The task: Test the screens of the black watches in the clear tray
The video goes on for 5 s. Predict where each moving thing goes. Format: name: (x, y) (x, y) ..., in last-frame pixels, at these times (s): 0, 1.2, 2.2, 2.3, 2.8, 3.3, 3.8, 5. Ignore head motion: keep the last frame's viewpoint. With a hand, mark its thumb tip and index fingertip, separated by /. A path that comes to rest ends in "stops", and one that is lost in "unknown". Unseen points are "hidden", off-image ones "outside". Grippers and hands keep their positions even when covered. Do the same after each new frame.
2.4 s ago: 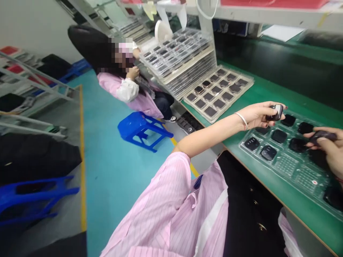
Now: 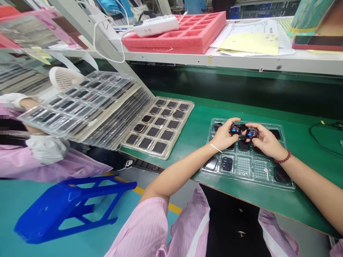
left hand: (237, 136)/(241, 122) (239, 134)/(244, 129) (239, 134)/(243, 130) (238, 135)/(244, 130) (237, 135)/(243, 127) (235, 138)/(243, 126) (237, 137)/(243, 124) (237, 133)/(242, 123)

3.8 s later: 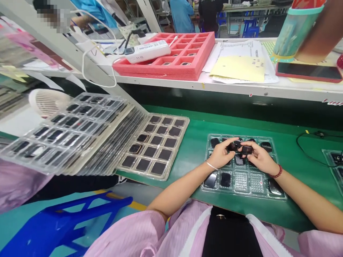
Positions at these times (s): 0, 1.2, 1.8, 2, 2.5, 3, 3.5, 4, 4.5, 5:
left hand: (234, 153)/(238, 139) (233, 150)/(237, 139) (232, 151)/(236, 138) (233, 150)/(236, 141) (233, 151)/(236, 142) (231, 153)/(237, 140) (234, 153)/(237, 142) (234, 153)/(237, 140) (235, 152)/(237, 144) (237, 152)/(237, 147)

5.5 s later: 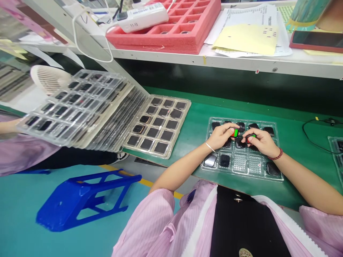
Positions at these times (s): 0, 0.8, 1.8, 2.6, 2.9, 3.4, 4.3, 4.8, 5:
black square smartwatch: (251, 137) (250, 135) (250, 134) (248, 134) (248, 133) (251, 127) (249, 129) (251, 133) (250, 134)
left hand: (236, 129)/(239, 128) (237, 134)/(240, 128) (235, 136)/(240, 124) (233, 136)/(238, 124) (232, 137)/(238, 124) (237, 137)/(237, 119) (237, 138)/(238, 122) (237, 135)/(239, 125) (238, 135)/(239, 126)
right hand: (246, 137)/(243, 138) (247, 137)/(243, 134) (245, 139)/(243, 130) (246, 138)/(241, 129) (247, 139)/(241, 129) (247, 135)/(247, 119) (247, 136)/(246, 125) (245, 138)/(244, 130) (245, 138)/(243, 131)

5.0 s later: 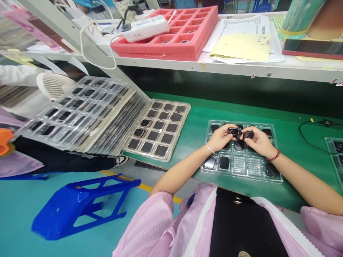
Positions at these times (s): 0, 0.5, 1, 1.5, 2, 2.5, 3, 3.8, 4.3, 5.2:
black square smartwatch: (233, 132) (233, 133) (234, 133) (233, 135) (234, 134) (233, 131) outside (231, 145) (226, 143) (227, 132)
black square smartwatch: (248, 135) (247, 135) (248, 135) (246, 136) (248, 136) (247, 135) (247, 134) hidden (254, 143) (272, 132)
right hand: (243, 139)/(242, 132) (244, 139)/(242, 132) (243, 140)/(241, 132) (244, 139)/(241, 133) (244, 140)/(241, 133) (244, 141)/(241, 132) (248, 133)/(242, 127) unknown

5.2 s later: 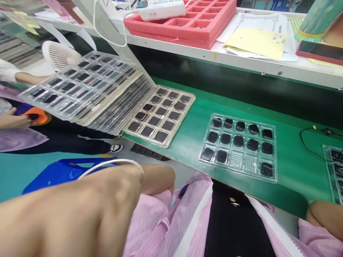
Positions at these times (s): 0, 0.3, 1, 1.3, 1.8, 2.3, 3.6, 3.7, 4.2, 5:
black square smartwatch: (231, 124) (232, 119) (232, 123) (231, 123) (230, 122) (233, 120) (233, 125) (233, 125) (231, 121) (241, 161)
black square smartwatch: (275, 129) (282, 125) (247, 125) (246, 125) (245, 124) (247, 121) (243, 126) (241, 126) (246, 124) (252, 165)

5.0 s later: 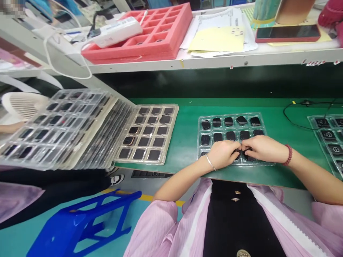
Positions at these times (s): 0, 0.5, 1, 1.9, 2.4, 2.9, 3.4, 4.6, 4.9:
black square smartwatch: (264, 155) (264, 155) (249, 127) (232, 119) (230, 117) (232, 122) stops
left hand: (237, 153)/(238, 151) (236, 155)/(234, 153) (159, 143)/(192, 134) (215, 124)/(216, 126) (217, 125)/(219, 125) (219, 127)/(220, 126) (219, 128)/(221, 126) (221, 132)/(222, 121) (218, 126)/(222, 120)
right hand: (246, 151)/(244, 153) (268, 154)/(268, 153) (245, 128)/(244, 124) (234, 120)/(228, 114) (233, 117)/(228, 111) (233, 122)/(229, 115) (231, 125)/(229, 118) (232, 122)/(229, 120) (232, 122)/(229, 120)

